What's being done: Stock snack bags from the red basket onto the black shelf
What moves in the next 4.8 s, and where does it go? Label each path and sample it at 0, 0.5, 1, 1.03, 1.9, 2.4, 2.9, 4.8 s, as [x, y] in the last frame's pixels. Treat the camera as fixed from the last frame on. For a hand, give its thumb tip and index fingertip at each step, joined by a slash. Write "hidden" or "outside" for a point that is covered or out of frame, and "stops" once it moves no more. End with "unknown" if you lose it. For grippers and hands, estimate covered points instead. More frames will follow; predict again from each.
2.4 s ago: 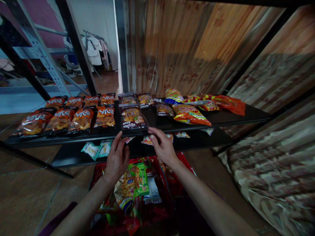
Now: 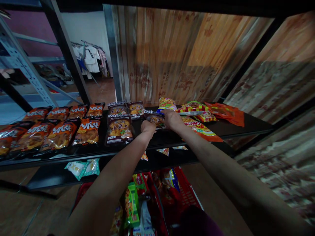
brown potato chip bag with checkered trim: [156, 120] [159, 128] [157, 121] [157, 121] [154, 126] [157, 119] [161, 114] [148, 124]
left hand: [155, 125]/[154, 125] [156, 129]/[153, 130] [152, 126]/[151, 126] [152, 126]/[151, 126] [143, 126]/[146, 127] [151, 127]/[147, 122] [159, 129]/[156, 116] [144, 132]/[141, 123]
right hand: [163, 119]/[159, 113] [171, 120]/[168, 117] [162, 111]/[162, 108] [162, 112]/[162, 108] [164, 127]/[162, 123] [168, 125]/[167, 124] [171, 124]/[168, 123] [147, 107]/[147, 107]

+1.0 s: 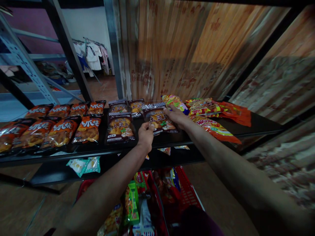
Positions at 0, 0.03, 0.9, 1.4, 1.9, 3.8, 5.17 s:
brown potato chip bag with checkered trim: [159, 120] [159, 120] [156, 125] [158, 117] [163, 113] [149, 123] [147, 121]
left hand: [153, 125]/[153, 124] [153, 124]/[153, 124] [144, 125]/[147, 126] [152, 126]/[148, 121] [160, 128]/[158, 115] [145, 130]/[142, 121] [146, 129]/[143, 121]
right hand: [164, 109]/[164, 106] [164, 110]/[164, 106] [165, 125]/[164, 122] [170, 124]/[169, 123] [173, 122]/[170, 122] [148, 105]/[148, 105] unknown

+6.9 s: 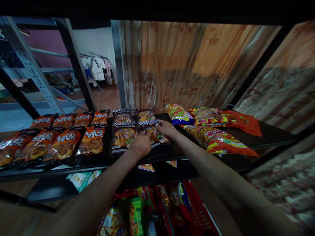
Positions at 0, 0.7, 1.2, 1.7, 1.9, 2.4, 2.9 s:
left hand: [149, 139]/[150, 134] [147, 139]/[148, 134] [146, 139]/[147, 135] [149, 140]/[147, 133] [159, 146]/[151, 133] [154, 144]/[151, 134] [159, 147]/[152, 134]
right hand: [156, 124]/[157, 122] [155, 124]/[156, 121] [159, 118]/[158, 120] [157, 120]/[155, 119] [156, 120]/[155, 119] [155, 120]/[152, 120] [158, 119]/[157, 118]

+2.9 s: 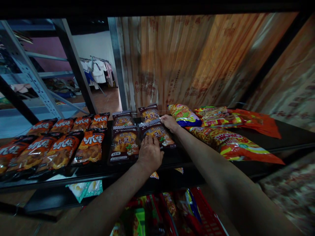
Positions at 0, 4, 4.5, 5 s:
brown potato chip bag with checkered trim: [157, 136] [159, 142] stops
left hand: [163, 153]/[155, 138] [139, 114]/[139, 116] [146, 124]/[143, 124] [144, 120]/[143, 122]

